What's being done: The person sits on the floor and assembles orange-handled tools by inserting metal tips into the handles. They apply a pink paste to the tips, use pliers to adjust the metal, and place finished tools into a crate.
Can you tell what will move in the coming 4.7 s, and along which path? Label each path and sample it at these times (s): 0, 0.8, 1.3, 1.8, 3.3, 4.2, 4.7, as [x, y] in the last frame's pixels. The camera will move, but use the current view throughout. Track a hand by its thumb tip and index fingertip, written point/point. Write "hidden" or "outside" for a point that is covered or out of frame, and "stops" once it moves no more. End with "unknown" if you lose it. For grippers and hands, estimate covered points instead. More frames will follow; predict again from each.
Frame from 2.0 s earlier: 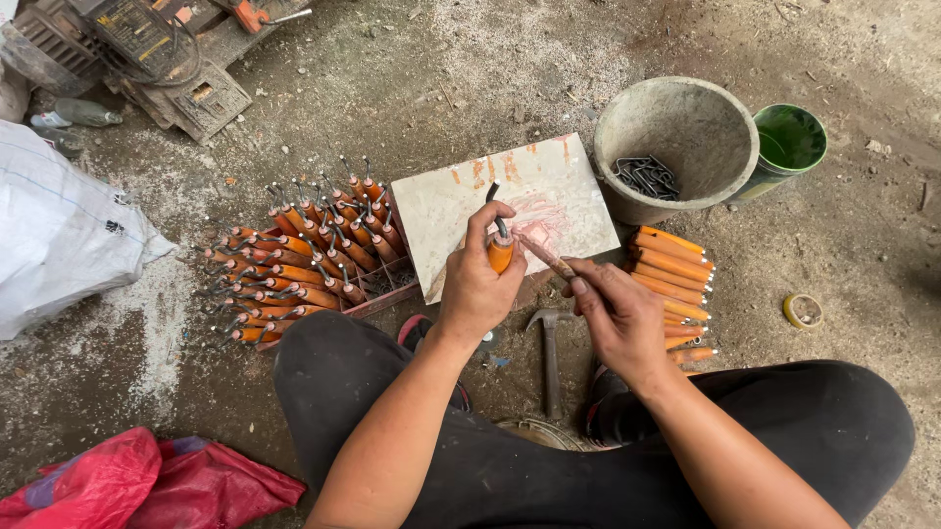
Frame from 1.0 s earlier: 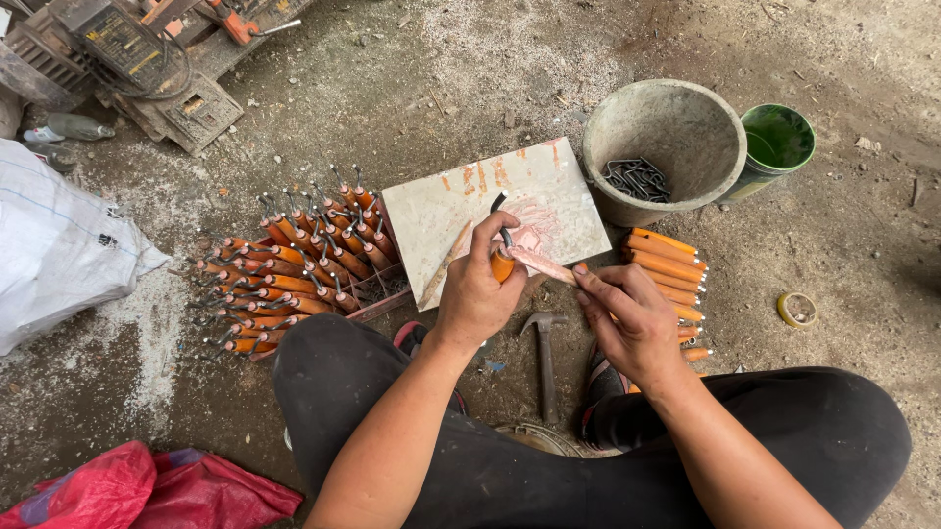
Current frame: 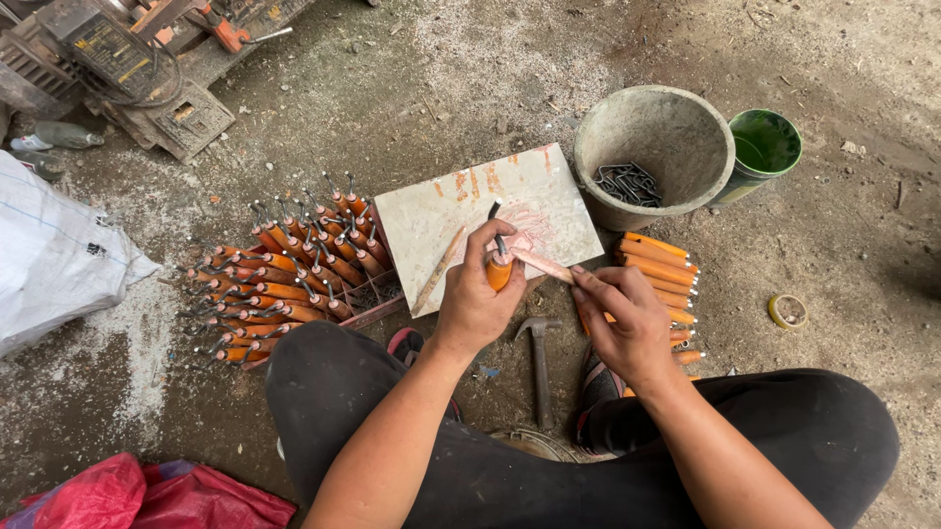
orange-handled tool with bent metal tip: [498, 272] [456, 257] [461, 260] [462, 255] [452, 244] [416, 283] [437, 273]
wooden-handled paste spatula: [551, 267] [557, 277] [524, 292] [515, 251] [526, 272] [560, 278] [560, 278]
green can: [757, 153] [757, 153] [757, 153] [757, 153] [757, 153] [774, 119] [821, 188]
left hand: [524, 266]/[509, 227] [480, 245]/[458, 212] [483, 247]/[462, 214] [483, 245]/[465, 211] [476, 232]/[454, 200] [436, 276]/[416, 248] [458, 268]/[440, 237]
right hand: [578, 294]/[576, 274] [572, 292]/[574, 294] [539, 308]/[539, 306] [544, 271]/[536, 250] [543, 287]/[539, 278] [761, 152]/[743, 168] [808, 258]/[799, 252]

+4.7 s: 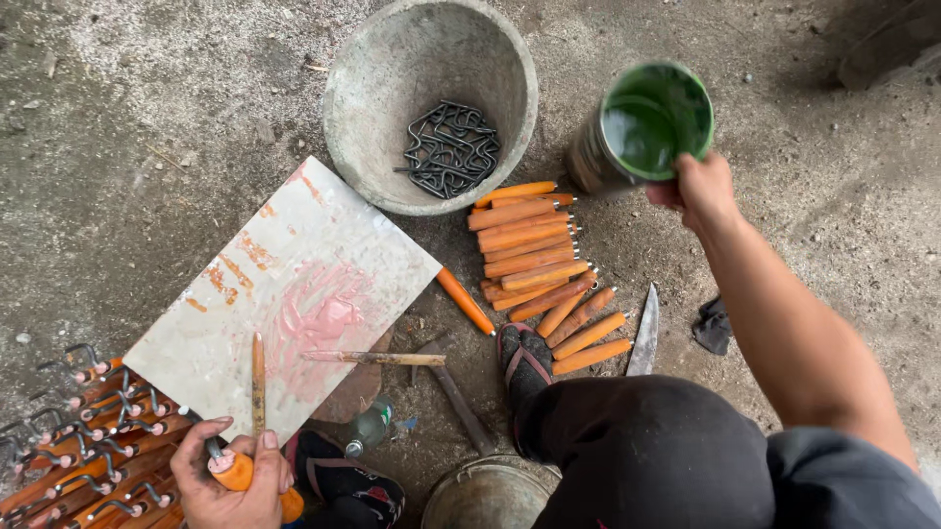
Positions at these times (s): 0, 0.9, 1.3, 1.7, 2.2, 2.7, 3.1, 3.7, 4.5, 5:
orange-handled tool with bent metal tip: [240, 473] [268, 467] [297, 479] [334, 518] outside outside outside [330, 526] [274, 525] outside
green can: [644, 129] [660, 254] [663, 284] stops
left hand: [272, 437]/[221, 425] [301, 431]/[254, 411] [331, 445]/[287, 423] [368, 488]/[314, 473] outside/[224, 491] [366, 509]/[294, 498] [362, 506]/[293, 507] [365, 495]/[311, 481] [304, 498]/[251, 469] outside/[283, 489]
right hand: [682, 162]/[673, 154] [652, 262]/[649, 260] [779, 275]/[807, 323] [823, 497]/[817, 460] outside outside outside outside outside outside

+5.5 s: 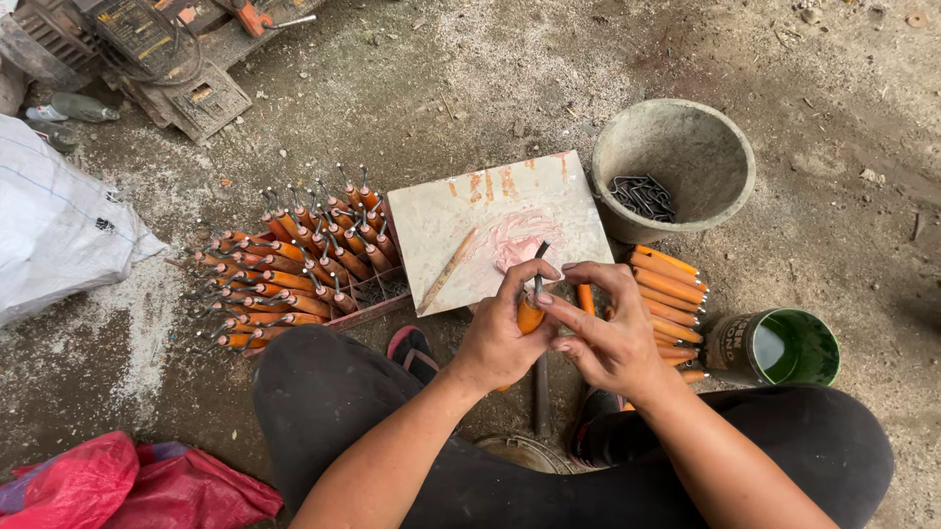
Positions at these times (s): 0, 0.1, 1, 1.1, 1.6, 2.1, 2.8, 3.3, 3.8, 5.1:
left hand: [562, 321]/[550, 272] [562, 318]/[547, 267] [555, 311]/[544, 265] [556, 313]/[545, 266] [558, 315]/[543, 265] [547, 313]/[545, 266] [540, 311]/[543, 267] [544, 315]/[542, 263] [545, 318]/[544, 265] [555, 306]/[540, 263]

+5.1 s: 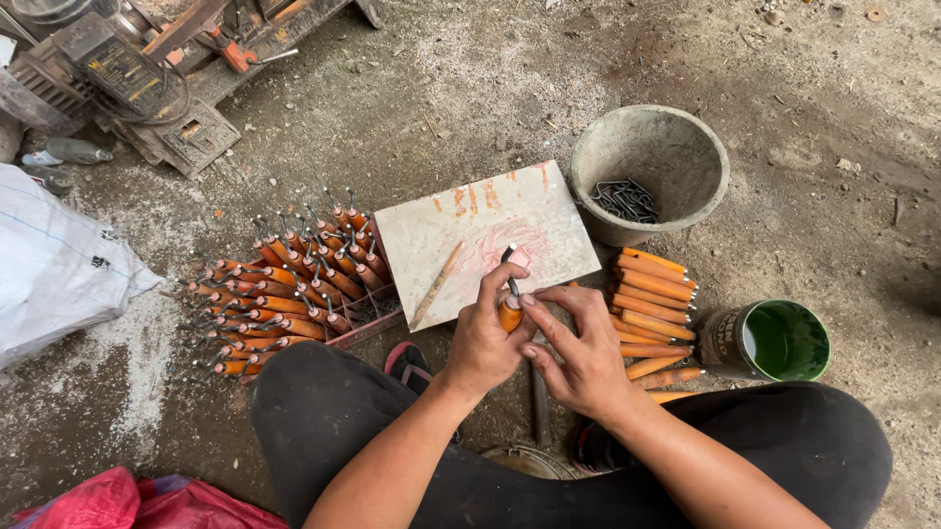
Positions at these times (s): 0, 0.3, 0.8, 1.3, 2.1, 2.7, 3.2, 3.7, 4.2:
orange-handled tool with bent metal tip: [510, 313] [512, 313] [507, 300] [514, 296] [471, 273] [262, 292] [335, 312] [337, 305] [335, 294]
left hand: [539, 311]/[520, 271] [542, 315]/[522, 271] [537, 298]/[515, 251] [521, 272]/[467, 216] [445, 238]/[468, 219] [257, 280]/[229, 265] [340, 318]/[323, 306] [344, 305]/[325, 298] [337, 294]/[321, 285]
right hand: [523, 344]/[527, 299] [520, 345]/[523, 300] [542, 316]/[572, 257] [539, 302]/[501, 325] [497, 335]/[495, 302] [535, 323]/[536, 294] [571, 348]/[576, 328] [567, 357]/[572, 338] [560, 362]/[567, 345]

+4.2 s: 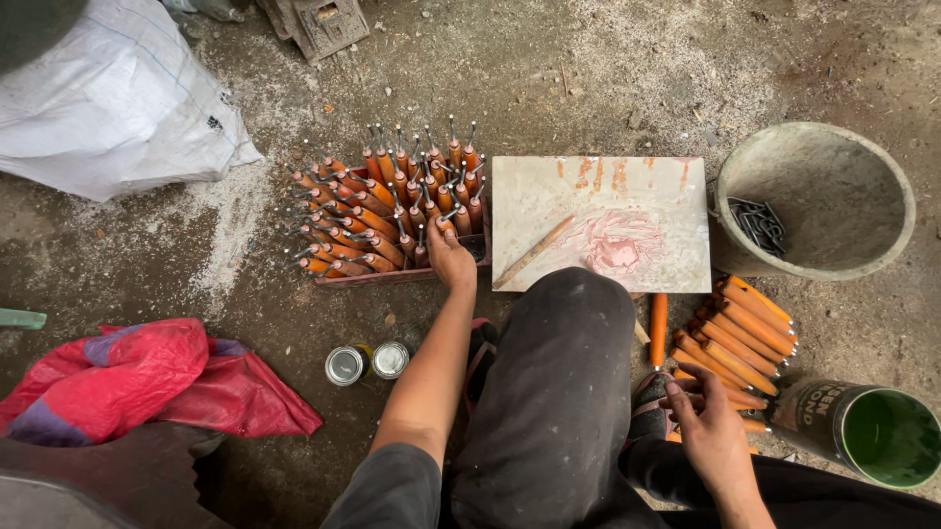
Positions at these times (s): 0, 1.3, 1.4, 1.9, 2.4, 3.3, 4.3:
left hand: [448, 228]/[435, 214] [453, 228]/[437, 212] [454, 229]/[437, 212] [455, 234]/[441, 218] [469, 238]/[444, 222] [651, 286]/[653, 256] [636, 260]/[632, 229]
right hand: [671, 387]/[681, 370] [665, 389]/[680, 366] [665, 387]/[680, 364] [666, 388]/[680, 365] [740, 370]/[740, 385] outside [737, 373]/[743, 385]

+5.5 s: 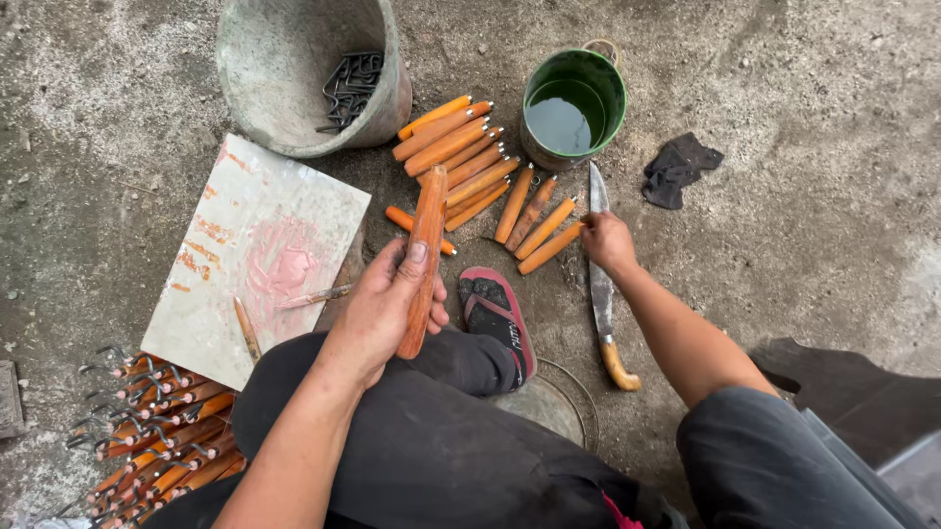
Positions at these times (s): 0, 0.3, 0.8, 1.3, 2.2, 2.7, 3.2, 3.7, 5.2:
bare orange wooden handle: [422, 263] [448, 244] [453, 247] [291, 289] [262, 404] [277, 425] [284, 413] [245, 372] [142, 398]
small metal ferrule ring: hidden hidden hidden hidden [263, 403] [292, 416] [288, 414] hidden hidden
left hand: [419, 242]/[443, 256] [442, 229]/[459, 237] [446, 233]/[464, 243] [218, 263]/[318, 238] [257, 445]/[281, 378] [300, 444]/[284, 406] [300, 441]/[311, 376] [244, 381]/[211, 319] [143, 380]/[126, 378]
right hand: [582, 231]/[583, 222] [546, 200]/[550, 187] [543, 200]/[549, 180] [596, 246]/[589, 242] [283, 422]/[254, 390] [312, 428]/[281, 410] [313, 434]/[257, 392] [351, 110]/[364, 93] [377, 334]/[368, 282]

